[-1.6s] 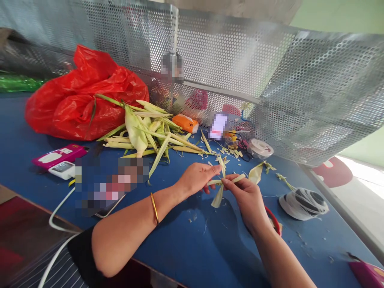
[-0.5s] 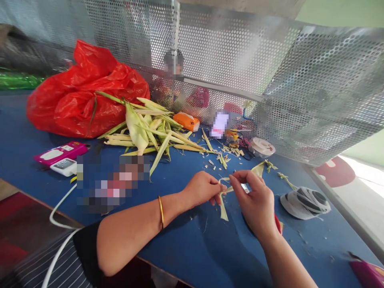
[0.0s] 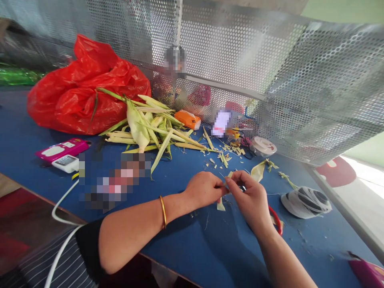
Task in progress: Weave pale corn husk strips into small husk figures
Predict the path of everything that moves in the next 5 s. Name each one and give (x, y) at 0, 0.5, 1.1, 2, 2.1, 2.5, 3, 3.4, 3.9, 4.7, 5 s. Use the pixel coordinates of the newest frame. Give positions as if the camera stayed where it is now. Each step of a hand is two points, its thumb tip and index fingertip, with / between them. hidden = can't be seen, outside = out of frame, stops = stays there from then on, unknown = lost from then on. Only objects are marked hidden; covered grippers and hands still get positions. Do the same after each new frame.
woven corn husk strip figure: (224, 190) (223, 175) (222, 173) (228, 176) (228, 177) (225, 176) (226, 177) (224, 175) (223, 172) (227, 178) (226, 176)
left hand: (229, 188)/(222, 203) (228, 174)/(230, 180) (230, 171)/(229, 174) (229, 174)/(235, 175) (228, 173)/(235, 175) (227, 176)/(230, 176) (228, 175)/(231, 176) (227, 174)/(230, 173) (225, 169)/(224, 173) (228, 179)/(230, 180) (226, 179)/(226, 177)
right hand: (228, 178)/(229, 185) (229, 178)/(227, 180) (228, 179)/(224, 177) (231, 175)/(231, 179) (230, 175)/(230, 180) (227, 176)/(227, 181) (227, 175)/(227, 181) (227, 175)/(226, 178) (228, 181)/(221, 174) (230, 174)/(236, 187) (228, 173)/(231, 184)

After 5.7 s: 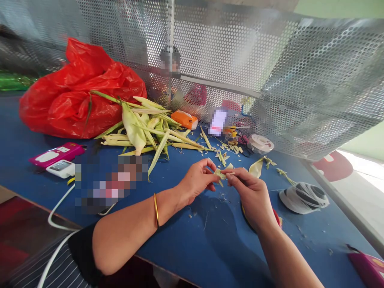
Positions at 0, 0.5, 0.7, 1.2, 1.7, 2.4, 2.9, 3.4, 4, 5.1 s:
woven corn husk strip figure: (220, 174) (220, 176) (220, 176) (220, 177) (219, 178) (220, 178) (219, 182) (228, 195) (231, 200) (224, 189)
left hand: (221, 178)/(216, 172) (222, 180)/(216, 174) (221, 179)/(216, 174) (222, 182)/(218, 175) (221, 181)/(221, 177) (221, 180)/(227, 174) (220, 185)/(223, 168) (231, 201)/(223, 205) (241, 200)/(230, 205) (228, 188)/(230, 194)
right hand: (226, 175)/(221, 173) (225, 174)/(223, 175) (224, 175)/(224, 176) (224, 178)/(222, 181) (222, 178)/(222, 181) (223, 177)/(225, 179) (221, 177)/(221, 182) (225, 177)/(225, 179) (222, 174)/(222, 180) (228, 172)/(228, 178)

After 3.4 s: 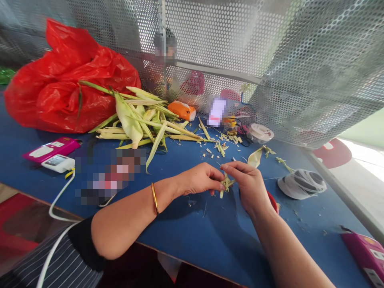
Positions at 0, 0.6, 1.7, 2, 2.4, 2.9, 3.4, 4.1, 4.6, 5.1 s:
woven corn husk strip figure: (226, 184) (229, 189) (222, 178) (223, 174) (215, 159) (215, 159) (217, 162) (217, 159) (220, 177) (222, 189)
left hand: (228, 189)/(221, 193) (239, 187)/(227, 193) (226, 177)/(227, 183) (229, 173)/(228, 178) (220, 162)/(222, 161) (223, 161)/(221, 161) (221, 167)/(221, 164) (227, 161)/(220, 165) (234, 178)/(221, 186) (226, 183)/(221, 192)
right hand: (223, 166)/(223, 168) (220, 164)/(220, 170) (226, 161)/(226, 168) (231, 157)/(228, 160) (219, 166)/(218, 172) (218, 172)/(221, 179) (223, 162)/(223, 166) (219, 165)/(218, 170) (219, 165)/(218, 168) (221, 164)/(222, 170)

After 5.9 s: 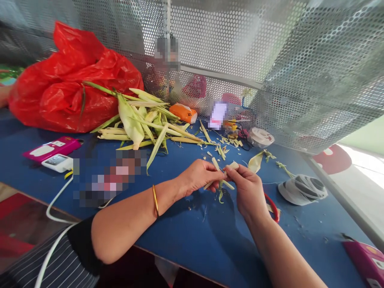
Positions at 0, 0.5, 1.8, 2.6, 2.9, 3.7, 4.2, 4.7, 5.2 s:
woven corn husk strip figure: (221, 178) (219, 160) (220, 164) (218, 169) (220, 169) (225, 176) (215, 162) (220, 167) (220, 173)
left hand: (232, 176)/(223, 183) (221, 158)/(224, 162) (223, 169)/(224, 162) (224, 172)/(219, 173) (229, 162)/(225, 171) (229, 181)/(225, 186) (220, 159)/(217, 165) (226, 170)/(222, 170) (235, 174)/(230, 179)
right hand: (225, 166)/(225, 174) (239, 160)/(234, 169) (225, 163)/(226, 168) (228, 168)/(226, 174) (232, 165)/(229, 169) (225, 168)/(226, 174) (219, 168)/(219, 178) (228, 162)/(224, 171) (226, 166)/(227, 171)

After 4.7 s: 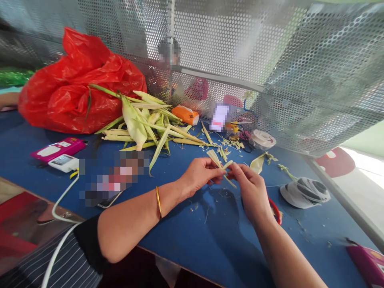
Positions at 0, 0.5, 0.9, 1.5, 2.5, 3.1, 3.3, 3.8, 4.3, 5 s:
woven corn husk strip figure: (222, 169) (222, 175) (225, 173) (220, 162) (217, 164) (224, 171) (223, 178) (219, 166) (221, 173) (223, 181)
left hand: (227, 171)/(224, 172) (237, 176)/(232, 181) (233, 171)/(231, 176) (226, 163)/(223, 161) (225, 164)/(221, 168) (230, 173)/(223, 181) (231, 179)/(226, 185) (226, 166)/(222, 173) unknown
right hand: (230, 164)/(226, 172) (228, 167)/(228, 172) (234, 164)/(232, 165) (220, 169)/(222, 182) (222, 173)/(219, 181) (228, 167)/(227, 175) (225, 169)/(223, 170) (247, 160)/(240, 162) (291, 158)/(285, 158) (255, 162)/(261, 167)

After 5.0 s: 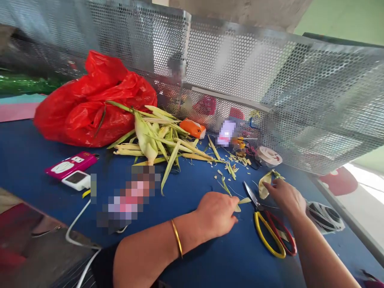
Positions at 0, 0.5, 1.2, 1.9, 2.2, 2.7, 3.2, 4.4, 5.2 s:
woven corn husk strip figure: (236, 202) (236, 214) (236, 218) stops
long pale corn husk piece: (195, 150) (195, 150) (195, 150) (195, 150) (195, 150) (197, 149) (195, 154) (234, 156) (240, 164)
left hand: (238, 221)/(236, 211) (235, 228)/(232, 213) (224, 194)/(219, 190) (226, 197)/(222, 195) (227, 197)/(220, 198) (229, 200)/(223, 200) (230, 204)/(225, 206) (216, 174)/(217, 170) (230, 174)/(238, 180)
right hand: (265, 181)/(270, 186) (263, 185)/(268, 186) (266, 185)/(275, 190) (244, 159)/(242, 160) (208, 159)/(207, 157) (211, 155)/(210, 156) (205, 154)/(205, 158) (243, 160)/(241, 165) (256, 160)/(254, 161)

